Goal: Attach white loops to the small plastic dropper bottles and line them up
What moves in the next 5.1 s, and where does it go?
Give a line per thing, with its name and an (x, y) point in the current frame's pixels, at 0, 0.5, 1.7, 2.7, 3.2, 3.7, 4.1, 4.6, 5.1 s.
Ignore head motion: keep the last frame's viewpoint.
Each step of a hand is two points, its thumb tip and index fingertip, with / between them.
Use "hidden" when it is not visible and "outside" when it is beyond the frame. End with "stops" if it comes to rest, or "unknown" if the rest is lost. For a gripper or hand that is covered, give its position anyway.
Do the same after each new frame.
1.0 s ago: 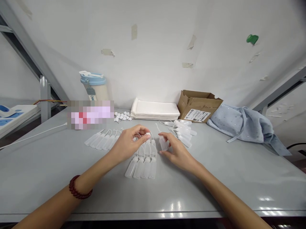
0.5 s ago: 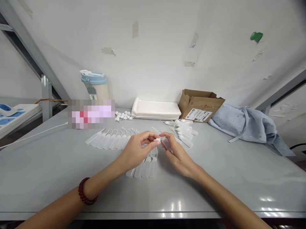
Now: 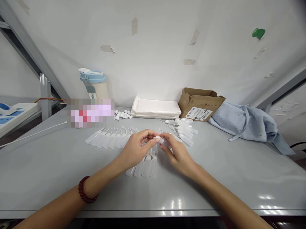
translucent plastic dropper bottle: (163, 141) (164, 144) (163, 145) (164, 146) (164, 145) (165, 146) (165, 148) (176, 134) (171, 135)
small white plastic cap: (157, 138) (159, 142) (158, 142) (158, 144) (158, 143) (159, 145) (159, 146) (171, 130) hidden
left hand: (160, 139)/(160, 138) (158, 143)/(160, 142) (159, 141)/(154, 153) (159, 145)/(159, 151) (160, 142)/(155, 153) (161, 145)/(155, 156) (158, 149)/(153, 160) (150, 134)/(150, 141) (141, 127)/(139, 134)
right hand: (163, 146)/(158, 137) (163, 146)/(159, 139) (162, 149)/(157, 140) (162, 148)/(159, 142) (163, 148)/(159, 142) (162, 150)/(162, 146) (162, 149)/(164, 157) (172, 132)/(176, 139) (167, 139)/(167, 130)

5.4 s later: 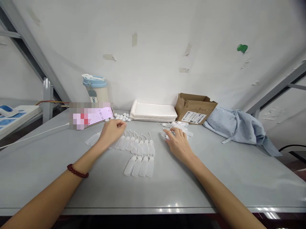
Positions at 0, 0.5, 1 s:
left hand: (124, 125)/(126, 128) (114, 125)/(118, 121) (116, 125)/(120, 122)
right hand: (168, 139)/(164, 132) (159, 145)/(155, 137) (157, 150)/(151, 147)

